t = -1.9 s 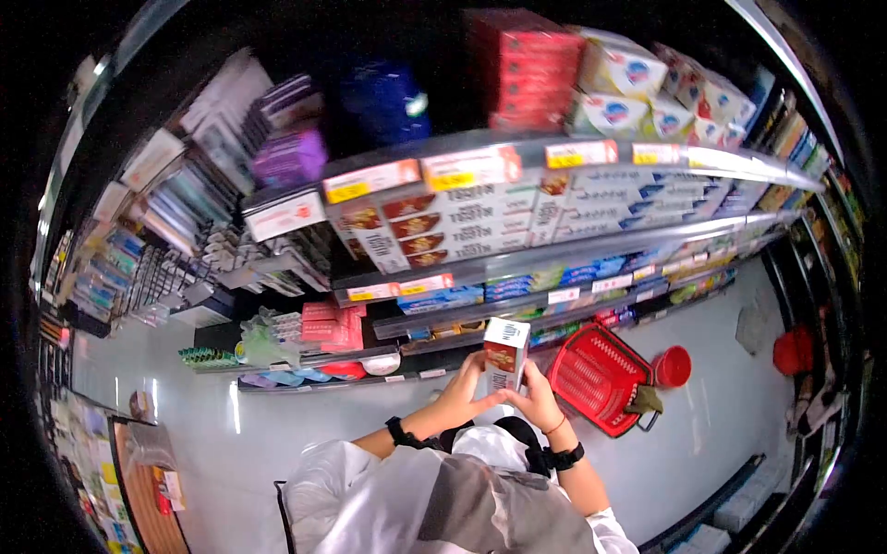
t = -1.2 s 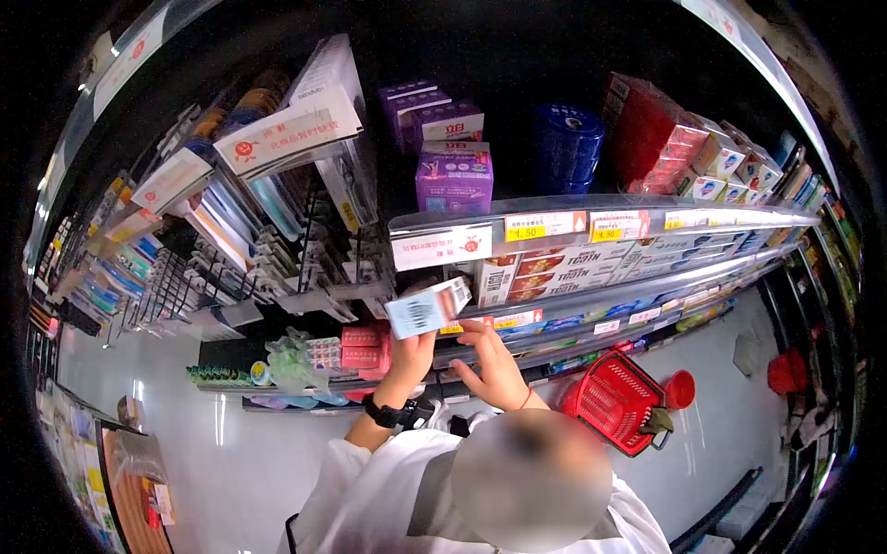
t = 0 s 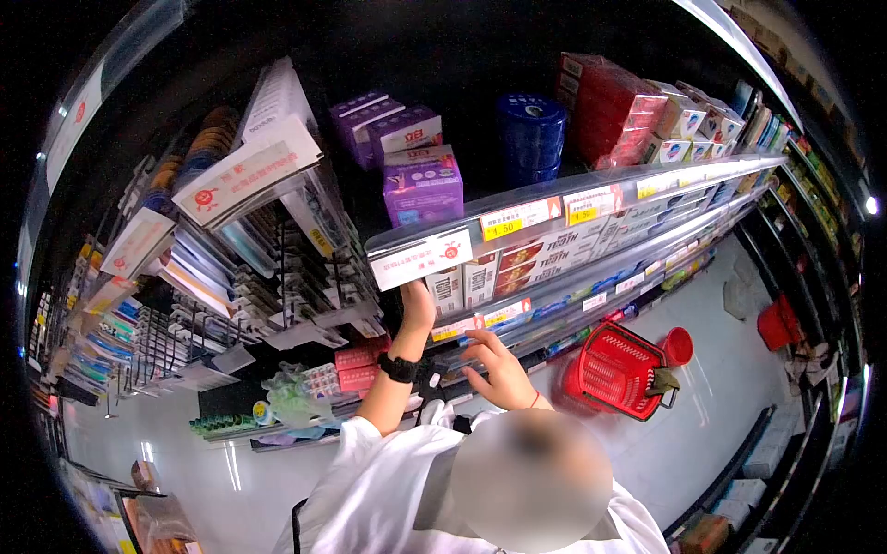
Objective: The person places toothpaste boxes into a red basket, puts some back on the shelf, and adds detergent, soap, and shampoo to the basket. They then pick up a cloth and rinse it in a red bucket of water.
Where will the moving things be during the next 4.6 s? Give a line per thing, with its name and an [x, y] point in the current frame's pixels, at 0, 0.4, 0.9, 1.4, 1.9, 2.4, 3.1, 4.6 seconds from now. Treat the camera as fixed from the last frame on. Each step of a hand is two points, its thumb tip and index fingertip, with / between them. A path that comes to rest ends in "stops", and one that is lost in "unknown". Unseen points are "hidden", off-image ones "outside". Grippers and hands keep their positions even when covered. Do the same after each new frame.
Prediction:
bunch of purple soap boxes: [421, 180] [421, 180] [421, 180] [421, 180] [421, 180] [412, 170] [427, 179] [622, 292]
bunch of purple and white soap boxes: [366, 122] [366, 122] [366, 122] [366, 122] [366, 122] [366, 122] [361, 116] [388, 151]
left hand: [410, 260]/[421, 247] [402, 258]/[420, 249] [457, 287]/[448, 259] [461, 292]/[453, 268] [452, 318]/[418, 271] [342, 243]/[336, 206] [382, 145]/[323, 103] [387, 156]/[382, 138]
right hand: [468, 368]/[469, 353] [479, 364]/[482, 351] [481, 361]/[483, 348] [467, 364]/[468, 352] [457, 245]/[452, 173] [401, 213]/[410, 109] [425, 221]/[372, 124] [587, 352]/[655, 227]

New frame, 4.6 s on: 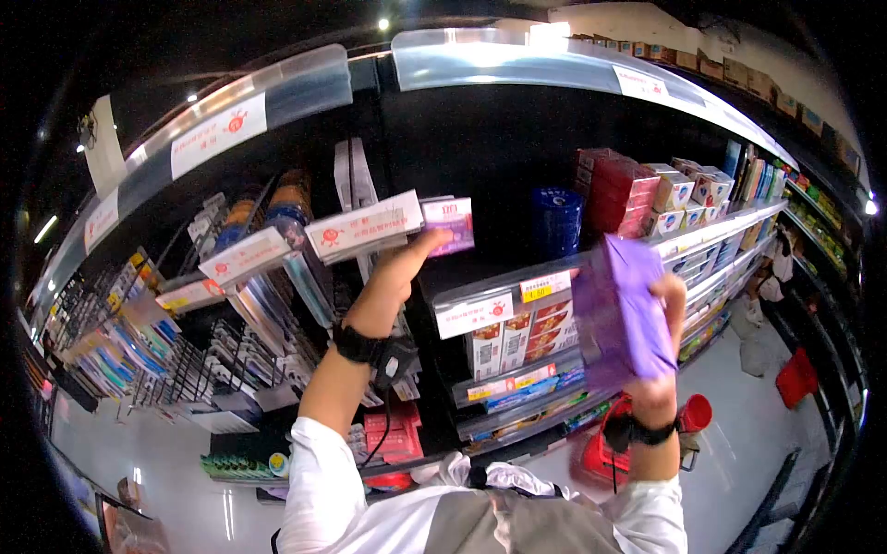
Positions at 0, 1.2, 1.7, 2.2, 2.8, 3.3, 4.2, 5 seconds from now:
bunch of purple soap boxes: [624, 313] [734, 402] [774, 430] [769, 424] [694, 458] [638, 462] hidden hidden
bunch of purple and white soap boxes: [448, 224] [690, 281] [750, 302] [706, 353] [629, 425] [624, 449] hidden hidden
left hand: [449, 228]/[443, 214] [718, 300]/[676, 253] [758, 303]/[741, 284] [701, 337]/[706, 348] [637, 417]/[620, 421] [626, 453]/[615, 440] [590, 456]/[584, 456] [575, 266]/[565, 238]
right hand: [603, 352]/[640, 264] [766, 405]/[743, 377] [791, 428]/[774, 403] [787, 423]/[770, 406] [707, 446]/[697, 450] [637, 463]/[643, 456] [662, 475]/[663, 471] [639, 361]/[627, 352]

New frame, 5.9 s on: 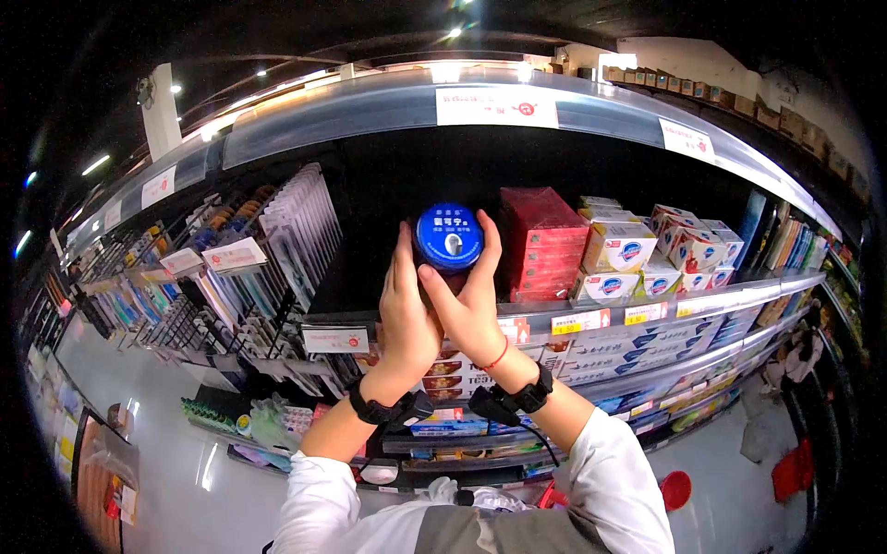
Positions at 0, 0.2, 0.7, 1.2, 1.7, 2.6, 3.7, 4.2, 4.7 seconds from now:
round blue jar: [449, 237] [487, 251] [650, 332] [704, 423] [616, 533] hidden hidden hidden hidden
round blue jar: [446, 274] [461, 269] [628, 334] [686, 415] [591, 499] hidden hidden hidden hidden
left hand: [434, 271]/[400, 223] [473, 288]/[446, 236] [629, 366]/[644, 311] [680, 445]/[686, 393] [600, 494]/[588, 494] [560, 520]/[561, 517] [518, 283]/[502, 217] [525, 300]/[502, 200] [504, 245]/[509, 219]
right hand: [423, 270]/[482, 214] [465, 288]/[511, 227] [693, 354]/[640, 300] [727, 422]/[697, 405] [629, 526]/[614, 528] [596, 528]/[596, 522] [577, 339]/[585, 304] [566, 269]/[539, 217] [554, 255]/[524, 215]

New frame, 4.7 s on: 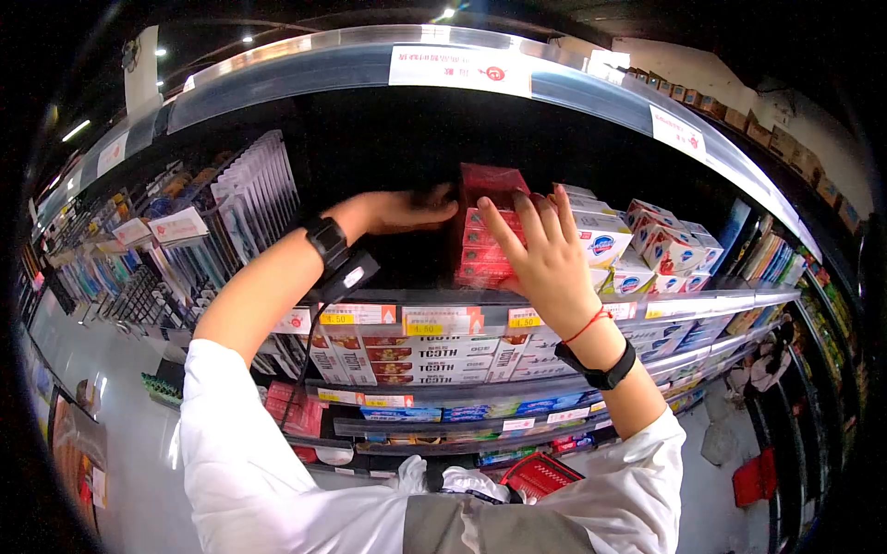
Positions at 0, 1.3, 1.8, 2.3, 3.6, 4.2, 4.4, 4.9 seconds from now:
wrapped pack of red boxes: [491, 226] [607, 378] [591, 467] [578, 509] hidden hidden hidden hidden
pair of white and yellow soap boxes: [599, 235] [599, 235] [599, 235] [599, 235] [599, 235] [599, 235] [572, 232] [678, 274]
left hand: [462, 227]/[472, 200] [571, 418]/[536, 301] [557, 454]/[553, 466] [568, 502]/[562, 515] [523, 485]/[521, 475] [547, 286]/[529, 210] [558, 294]/[541, 216] [558, 295]/[524, 218]
right hand: [517, 242]/[485, 195] [572, 450]/[596, 461] [566, 501]/[572, 488] [567, 525]/[570, 515] [578, 499]/[579, 494] [623, 263]/[630, 210] [588, 259]/[565, 193] [665, 317]/[696, 245]

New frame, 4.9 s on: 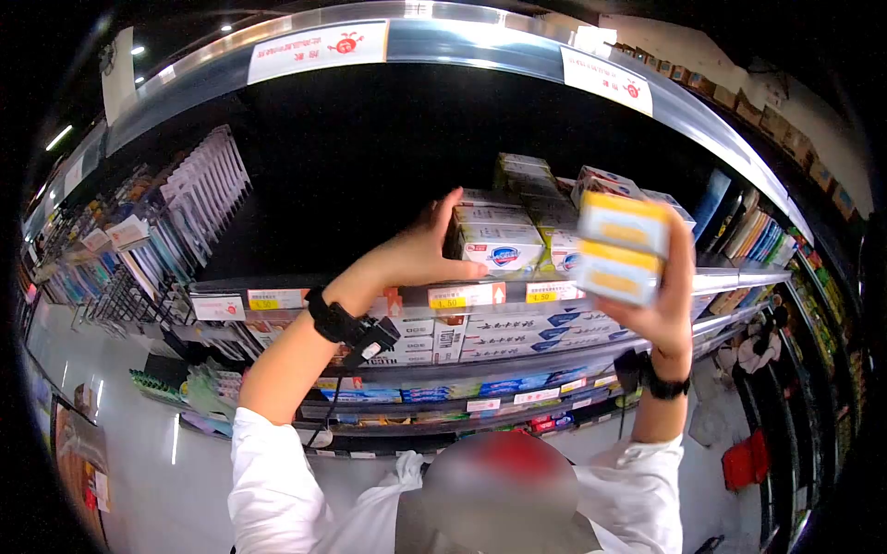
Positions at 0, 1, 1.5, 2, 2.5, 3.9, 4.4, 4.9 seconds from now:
pair of white and yellow soap boxes: [622, 249] [552, 511] [559, 447] [559, 447] [559, 447] hidden hidden hidden
row of white and yellow soap boxes: [495, 238] [394, 342] [525, 461] [547, 490] [553, 474] hidden hidden hidden
row of white and red soap boxes: [604, 184] [604, 184] [604, 184] [604, 184] [604, 184] [604, 184] [627, 216] [687, 382]
left hand: [483, 273]/[452, 192] [372, 360]/[375, 314] [524, 468]/[516, 444] [536, 475]/[524, 468] [466, 461]/[465, 463] [564, 266]/[553, 207] [558, 264]/[552, 212] [549, 257]/[544, 209]
right hand: [599, 301]/[639, 213] [559, 507]/[550, 510] [564, 479]/[558, 465] [564, 485]/[549, 477] [556, 485]/[551, 489] [658, 263]/[676, 216] [631, 251]/[589, 170] [709, 359]/[698, 332]

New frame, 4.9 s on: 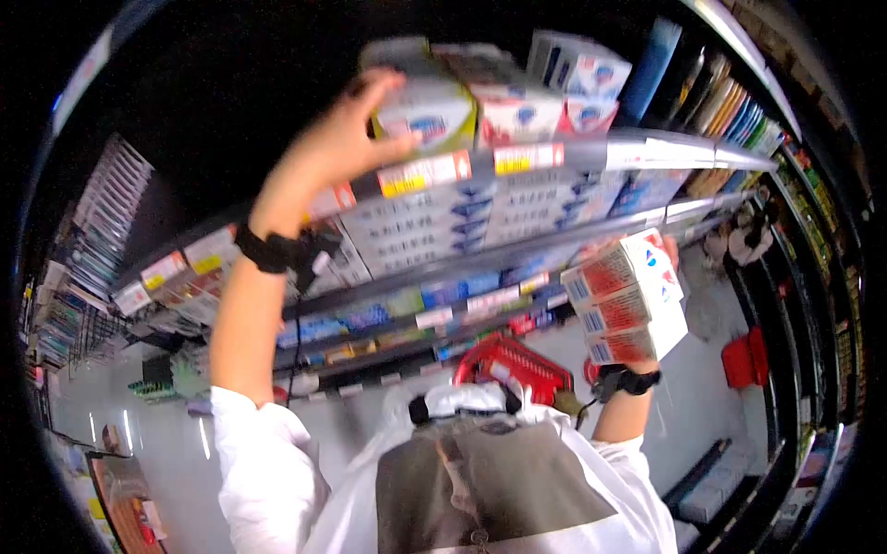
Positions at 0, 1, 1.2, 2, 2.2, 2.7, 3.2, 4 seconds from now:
white and blue soap boxes: [579, 65] hidden hidden [566, 87] [626, 120] [564, 323] [529, 396] hidden
left hand: [413, 156]/[401, 103] [391, 137]/[401, 96] [399, 141]/[406, 99] [414, 159]/[396, 98] [416, 163]/[399, 104] [404, 147]/[410, 103] [397, 146]/[407, 103] [410, 157]/[396, 99]
right hand: [666, 262]/[649, 225] [551, 414]/[545, 417] [562, 379]/[555, 374] [580, 114]/[561, 46] [610, 140]/[638, 71] [556, 428]/[551, 431] [570, 386]/[567, 386] [580, 142]/[566, 85]

